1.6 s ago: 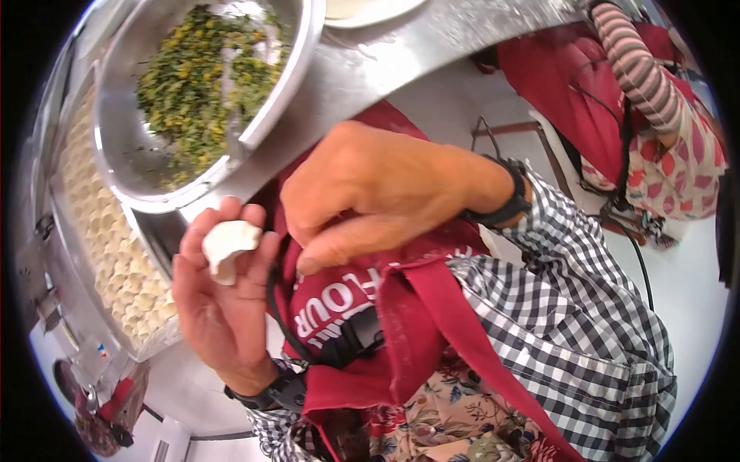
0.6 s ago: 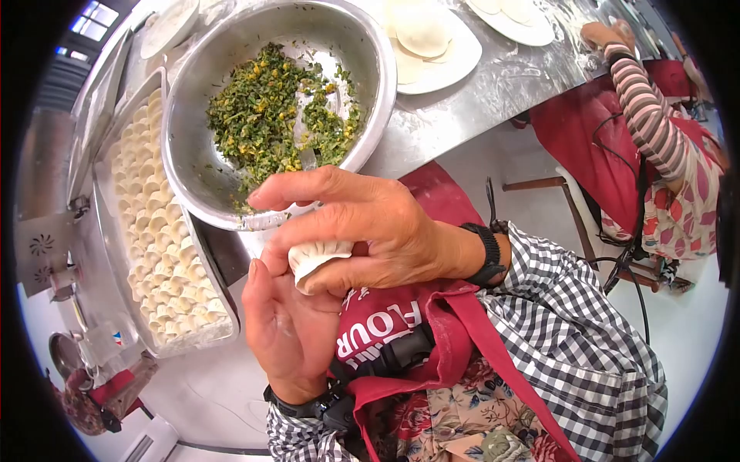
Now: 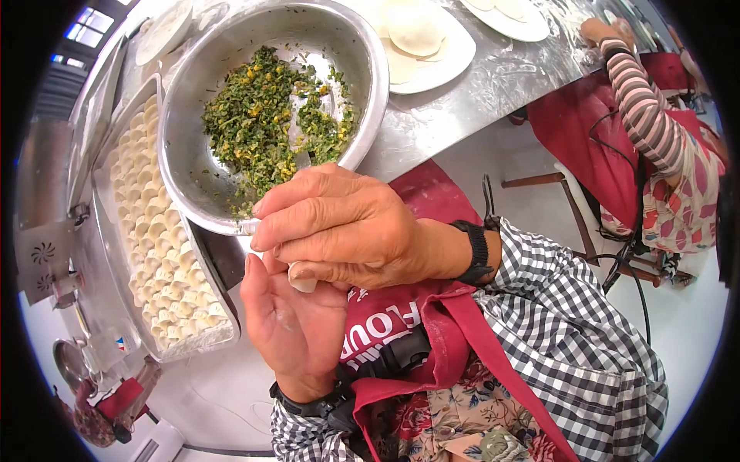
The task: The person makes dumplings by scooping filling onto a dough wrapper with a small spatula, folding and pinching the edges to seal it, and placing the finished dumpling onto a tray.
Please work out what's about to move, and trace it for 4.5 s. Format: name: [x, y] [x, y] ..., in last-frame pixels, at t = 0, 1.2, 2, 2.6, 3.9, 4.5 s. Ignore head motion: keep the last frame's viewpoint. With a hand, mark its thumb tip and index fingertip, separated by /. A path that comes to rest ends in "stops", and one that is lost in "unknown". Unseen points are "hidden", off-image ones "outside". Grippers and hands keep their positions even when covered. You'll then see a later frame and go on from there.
pleated white dumpling: [303, 277] [307, 261] [321, 265] hidden hidden [338, 256]
left hand: [244, 261]/[280, 210] [255, 258]/[281, 216] [248, 255]/[304, 213] [264, 252]/[332, 222] [273, 257]/[353, 237] [267, 259]/[340, 226]
right hand: [299, 282]/[296, 262] [293, 271]/[279, 251] [330, 283]/[328, 274] [337, 277]/[331, 271] [342, 282]/[328, 281] [348, 291]/[328, 283]

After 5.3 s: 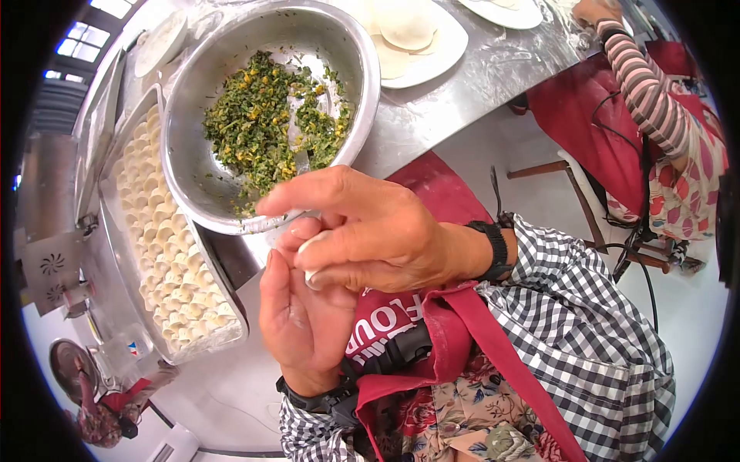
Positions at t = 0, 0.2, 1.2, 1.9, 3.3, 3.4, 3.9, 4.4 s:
pleated white dumpling: [312, 256] [307, 273] [298, 279] [132, 292] [144, 272] hidden hidden hidden
left hand: [265, 257]/[303, 211] [261, 259]/[293, 209] [257, 254]/[279, 212] [129, 296]/[124, 280] [138, 279]/[138, 265] [138, 278]/[135, 264] [131, 275]/[125, 255] [281, 276]/[294, 250]
right hand: [317, 276]/[310, 257] [313, 284]/[301, 255] [286, 275]/[273, 247] [438, 380]/outside unknown

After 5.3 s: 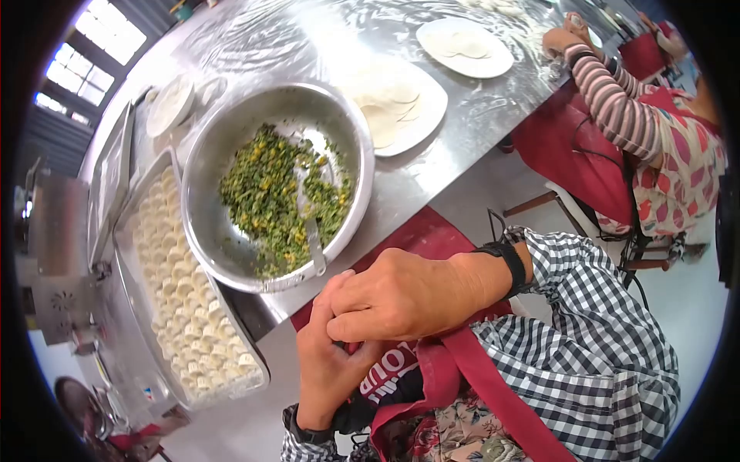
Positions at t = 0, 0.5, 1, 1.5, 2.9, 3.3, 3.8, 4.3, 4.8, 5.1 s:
round dough wrapper / dumpling: [350, 224] [322, 316] [313, 323] [301, 311] [268, 263] [264, 276] [277, 299] [300, 305] [315, 328] [319, 315]
small metal spatula: [313, 240] [300, 204] [301, 199] [302, 194] [270, 262] [269, 228] [317, 265] [304, 202] stops
left hand: [379, 331]/[342, 275] [315, 319]/[307, 297] [283, 321]/[294, 304] [267, 310]/[279, 292] [237, 275]/[255, 243] [231, 290]/[243, 256] [248, 302]/[259, 270] [263, 297]/[288, 266] [348, 322]/[318, 270] [335, 327]/[317, 279]
right hand: [365, 335]/[347, 333] [328, 272]/[321, 259] [283, 210]/[281, 211] [321, 201]/[316, 197] [321, 303]/[318, 288] [307, 224]/[297, 213] [338, 276]/[324, 255] [329, 302]/[314, 290] [316, 306]/[313, 304] [323, 299]/[311, 298]

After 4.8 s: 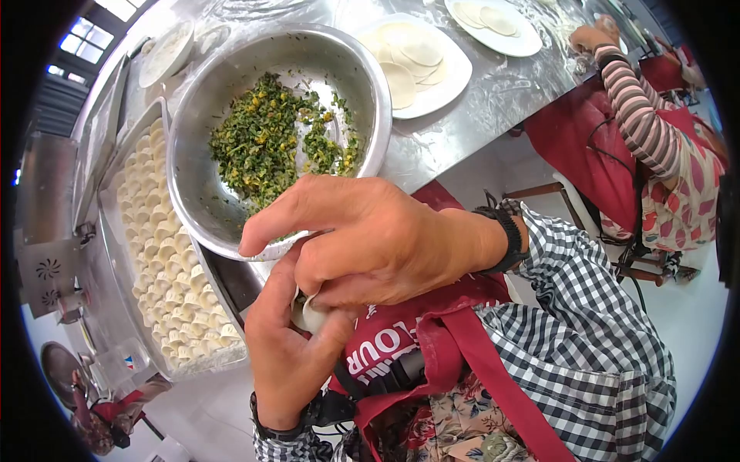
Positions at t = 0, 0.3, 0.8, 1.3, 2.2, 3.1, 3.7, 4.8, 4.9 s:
round dough wrapper / dumpling: [310, 312] [315, 297] [311, 290] [284, 304] [268, 289] [273, 285] [275, 295] [300, 285] [289, 297]
left hand: [348, 305]/[316, 243] [332, 310]/[314, 252] [331, 305]/[304, 259] [316, 308]/[298, 267] [297, 291]/[256, 253] [301, 290]/[254, 245] [295, 294]/[269, 255] [309, 293]/[275, 251] [311, 291]/[272, 248]
right hand: [315, 289]/[311, 287] [324, 281]/[309, 279] [326, 300]/[312, 281] [306, 303]/[294, 291] [294, 276]/[296, 260] [292, 288]/[295, 271] [294, 286]/[287, 272] [302, 297]/[299, 277] [304, 300]/[301, 282]

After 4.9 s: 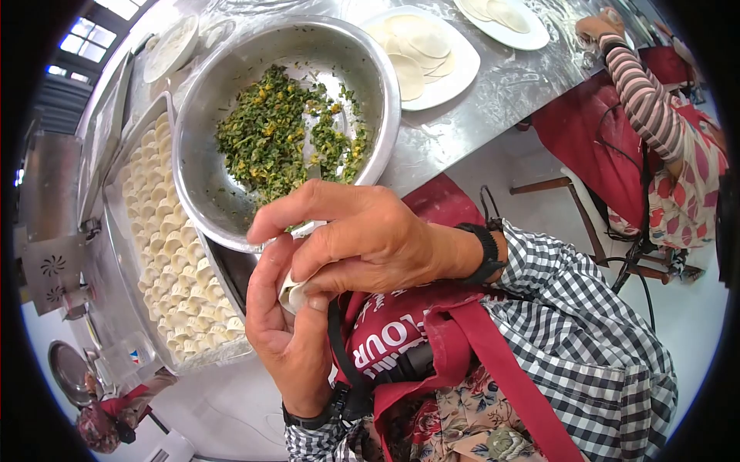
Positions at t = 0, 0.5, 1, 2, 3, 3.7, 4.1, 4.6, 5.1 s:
round dough wrapper / dumpling: [295, 291] [288, 283] [295, 288] [290, 280] [287, 278] [298, 284] [285, 276] [301, 281] [314, 259]
left hand: [317, 286]/[278, 242] [311, 283]/[275, 240] [314, 278]/[278, 236] [306, 280]/[268, 235] [297, 285]/[267, 241] [306, 275]/[266, 237] [294, 282]/[279, 236] [307, 283]/[262, 236] [284, 284]/[294, 238]
right hand: [310, 294]/[307, 277] [303, 281]/[296, 269] [312, 290]/[309, 280] [306, 288]/[295, 269] [298, 286]/[287, 272] [309, 281]/[300, 275] [299, 276]/[295, 266] [304, 284]/[303, 277] [311, 271]/[303, 265]

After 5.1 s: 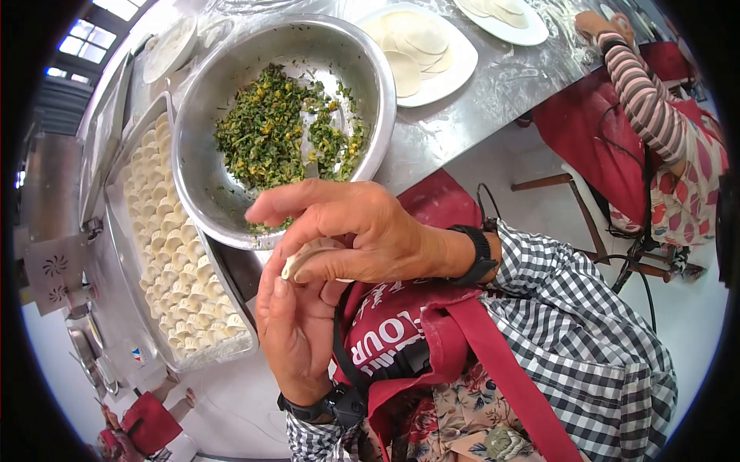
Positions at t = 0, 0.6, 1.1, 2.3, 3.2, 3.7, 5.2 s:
round dough wrapper / dumpling: [308, 258] [329, 271] [348, 285] [329, 277] [310, 288] [302, 276] [291, 286]
left hand: [278, 282]/[290, 236] [276, 277]/[300, 242] [254, 286]/[299, 247] [258, 291]/[301, 250] [285, 278]/[300, 239] [275, 276]/[285, 228] [259, 276]/[272, 234]
right hand: [303, 269]/[296, 263] [309, 279]/[298, 273] [312, 284]/[296, 280] [318, 302]/[308, 293] [316, 287]/[307, 282] [310, 286]/[302, 281] [295, 299]/[281, 264]

